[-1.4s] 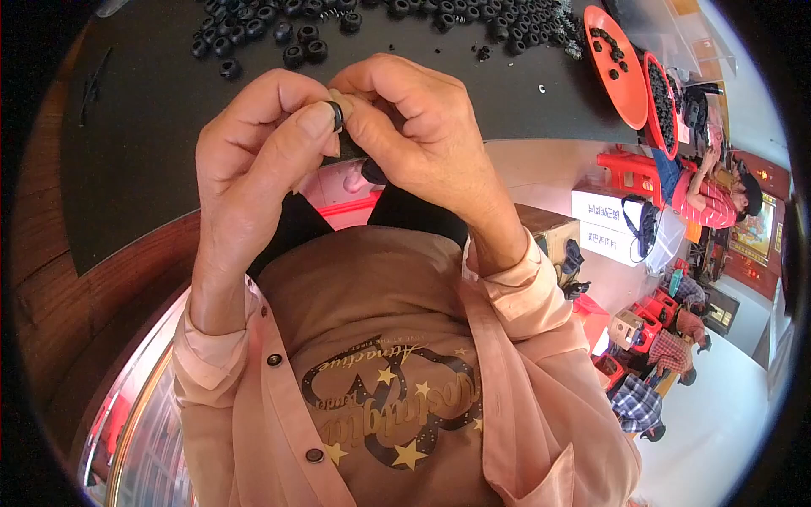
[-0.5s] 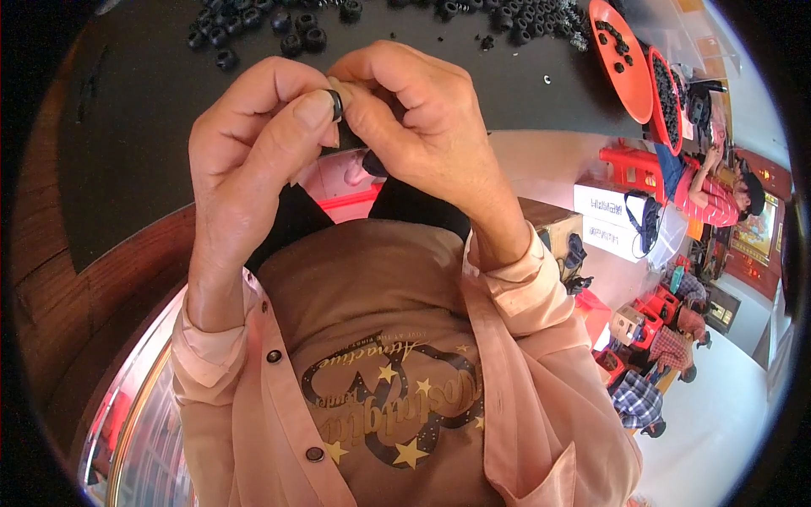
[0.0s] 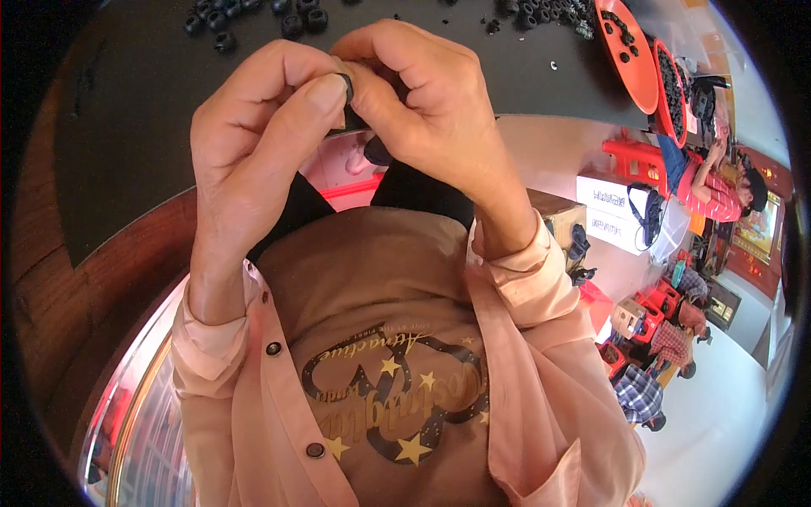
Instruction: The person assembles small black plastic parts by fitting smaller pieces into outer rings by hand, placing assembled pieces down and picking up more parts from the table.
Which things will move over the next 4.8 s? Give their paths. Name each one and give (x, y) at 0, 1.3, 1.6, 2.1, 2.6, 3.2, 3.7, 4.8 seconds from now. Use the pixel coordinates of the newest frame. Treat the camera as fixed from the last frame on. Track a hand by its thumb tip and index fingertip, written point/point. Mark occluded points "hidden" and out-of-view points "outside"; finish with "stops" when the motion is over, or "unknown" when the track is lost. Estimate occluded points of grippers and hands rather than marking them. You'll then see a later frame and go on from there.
black plastic outer ring: (346, 87) (343, 86) (342, 86) (343, 86) (348, 85) (328, 70) (317, 64) (319, 75)
left hand: (321, 82)/(342, 78) (315, 84)/(337, 81) (314, 82)/(337, 76) (305, 78)/(329, 73) (321, 78)/(343, 72) (304, 66)/(321, 81) (287, 51)/(318, 69) (291, 53)/(321, 81)

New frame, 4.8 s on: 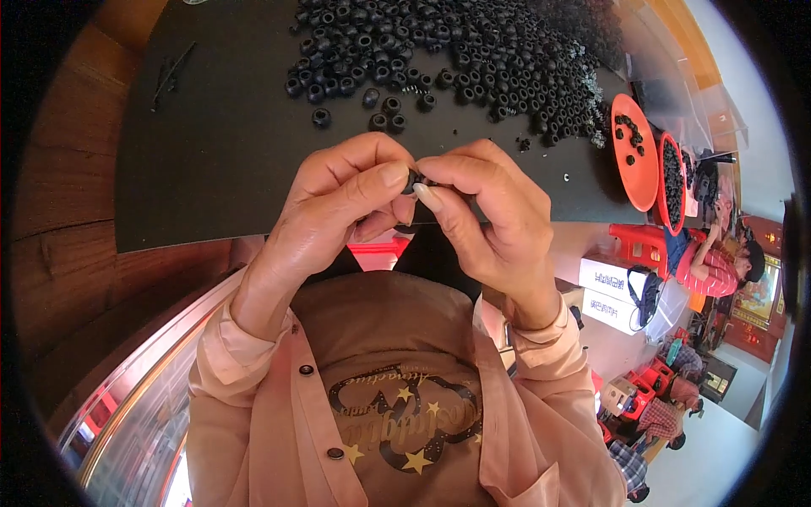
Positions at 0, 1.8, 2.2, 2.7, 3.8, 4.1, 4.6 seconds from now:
left hand: (394, 159)/(408, 184) (405, 162)/(412, 181) (406, 167)/(414, 186) (405, 161)/(412, 180) (414, 171)/(418, 185) stops
right hand: (425, 187)/(429, 164) (426, 190)/(432, 173) (427, 194)/(432, 178) (427, 193)/(435, 175) (430, 199)/(441, 184) stops

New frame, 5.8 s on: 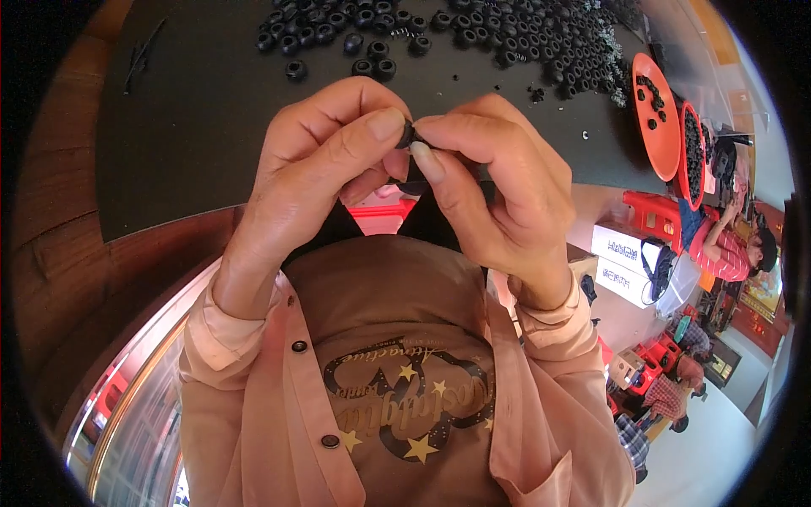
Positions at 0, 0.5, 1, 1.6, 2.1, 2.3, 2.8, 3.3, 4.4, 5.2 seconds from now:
black plastic outer ring: (405, 133) (413, 144) (412, 152) (415, 158) (414, 153) (414, 152) (416, 152) (418, 150) (418, 152) (403, 130)
small black plastic insert: (418, 137) (424, 146) (422, 152) (423, 146) (429, 140) (426, 139) (429, 141) (433, 140) (424, 155) (425, 114)
left hand: (386, 105)/(407, 124) (397, 122)/(410, 138) (401, 132)/(408, 151) (404, 145)/(405, 157) (404, 138)/(407, 152) (402, 133)/(406, 147) (402, 134)/(410, 150) (406, 131)/(414, 144) (406, 136)/(414, 140) (384, 110)/(402, 125)
right hand: (426, 148)/(430, 128) (430, 156)/(435, 136) (431, 162)/(435, 144) (428, 161)/(434, 153) (435, 152)/(441, 141) (435, 149)/(441, 138) (435, 151)/(437, 142) (439, 151)/(439, 136) (431, 168)/(437, 160) (434, 128)/(435, 110)

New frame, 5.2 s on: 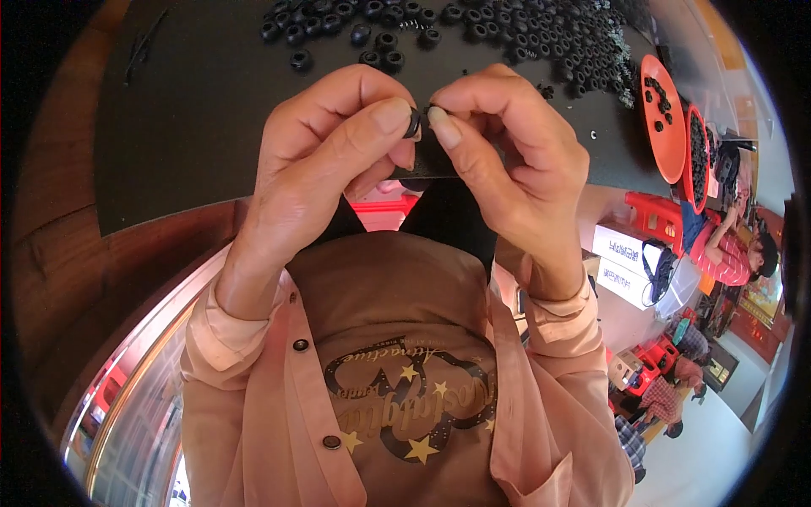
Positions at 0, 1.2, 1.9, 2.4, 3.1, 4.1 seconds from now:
black plastic outer ring: (412, 123) (424, 131) (415, 130) (410, 124) (399, 105) (432, 122)
small black plastic insert: (435, 108) (434, 135) hidden hidden hidden (439, 99)
left hand: (393, 102)/(411, 118) (405, 103)/(416, 120) (396, 111)/(407, 126) (398, 97)/(414, 117) (369, 73)/(393, 84) (412, 98)/(427, 116)
right hand: (443, 122)/(445, 103) (443, 144)/(448, 135) (436, 152)/(436, 143) (430, 163)/(431, 159) (434, 156)/(434, 151) (449, 116)/(449, 94)

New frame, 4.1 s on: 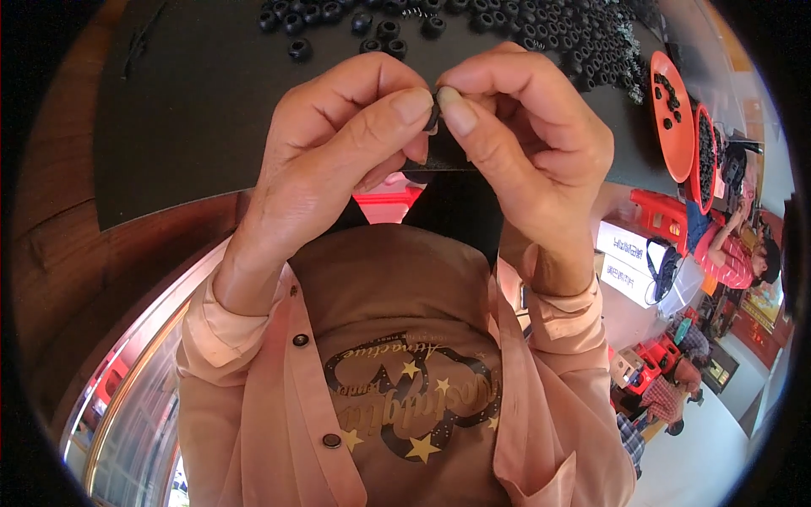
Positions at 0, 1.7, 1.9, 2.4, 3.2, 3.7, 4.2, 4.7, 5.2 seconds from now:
black plastic outer ring: (432, 114) (429, 127) (423, 126) (425, 125) (414, 117) (418, 123) stops
small black plastic insert: (440, 90) (440, 119) hidden hidden hidden hidden hidden hidden hidden
left hand: (411, 89)/(427, 107) (411, 99)/(422, 119) (401, 101)/(414, 116) (407, 108)/(420, 118) (384, 92)/(405, 104) (384, 97)/(404, 109) (387, 99)/(405, 113) (384, 98)/(402, 108) (388, 105)/(406, 114)
right hand: (451, 108)/(451, 85) (454, 139)/(454, 112) (447, 137)/(445, 114) (447, 140)/(444, 122) (447, 129)/(454, 122) (462, 151)/(469, 153) (466, 123)/(467, 123) (464, 127)/(465, 124) (464, 131)/(466, 127)

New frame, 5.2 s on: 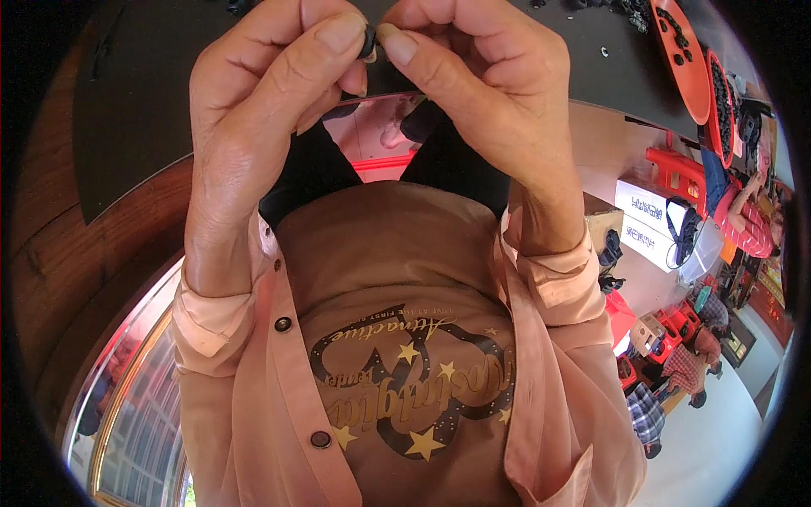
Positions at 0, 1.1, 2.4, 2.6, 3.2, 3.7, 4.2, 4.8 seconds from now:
black plastic outer ring: (366, 41) (374, 36) (347, 13) (349, 14) (343, 18) (344, 28) (345, 27) (335, 17)
small black plastic insert: hidden hidden (406, 6) (386, 15) (354, 15) (363, 24) (363, 28) (365, 19)
left hand: (321, 20)/(354, 34) (333, 12)/(364, 26) outside/(352, 14) outside/(351, 11) outside/(350, 19) (315, 4)/(345, 29) (320, 2)/(345, 32) outside/(337, 23)
right hand: (420, 35)/(421, 29) (433, 38)/(435, 32) (418, 19)/(420, 0) (396, 28)/outside (367, 41)/outside (365, 45)/(371, 1) (375, 38)/(374, 2) (369, 33)/outside

